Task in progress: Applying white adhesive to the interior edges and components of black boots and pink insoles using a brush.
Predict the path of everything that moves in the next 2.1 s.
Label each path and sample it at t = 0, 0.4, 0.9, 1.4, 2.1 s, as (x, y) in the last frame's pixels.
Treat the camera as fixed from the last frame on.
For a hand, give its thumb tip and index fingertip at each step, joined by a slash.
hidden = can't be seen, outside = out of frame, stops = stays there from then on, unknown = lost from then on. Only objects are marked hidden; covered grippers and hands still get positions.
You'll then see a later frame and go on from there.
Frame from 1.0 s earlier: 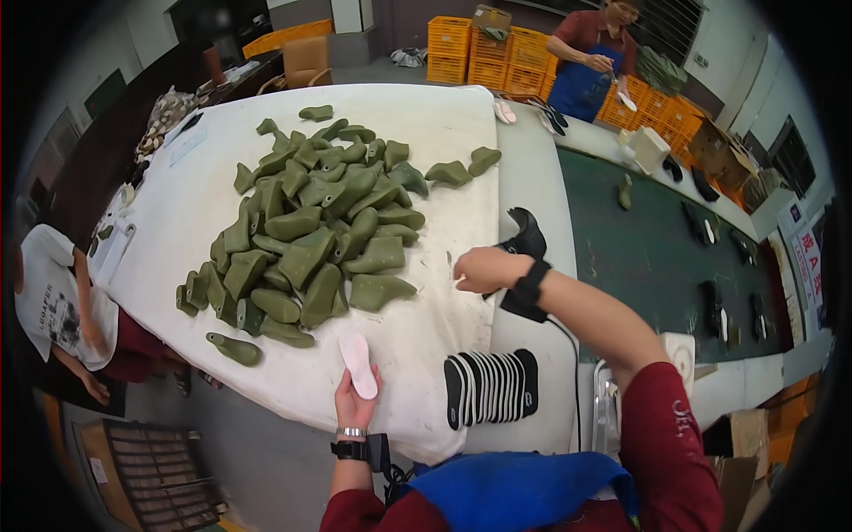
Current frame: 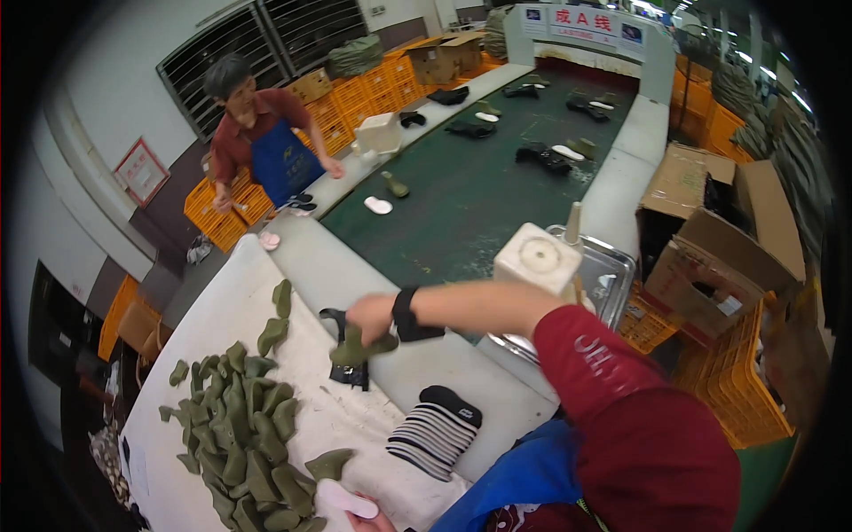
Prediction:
pink insole: (346, 500) (374, 354) (444, 259) (471, 251) (484, 234)
green shoe last: (361, 348) (536, 172) (524, 203) (484, 223) (502, 214)
left hand: (353, 512)/(354, 494) (346, 374)/(356, 361) (433, 269)/(438, 266) (467, 260)/(469, 263) (314, 349)/(324, 376)
right hand: (370, 345)/(364, 332) (539, 173)/(544, 164) (528, 201)/(528, 192) (502, 224)/(504, 221) (607, 219)/(608, 220)

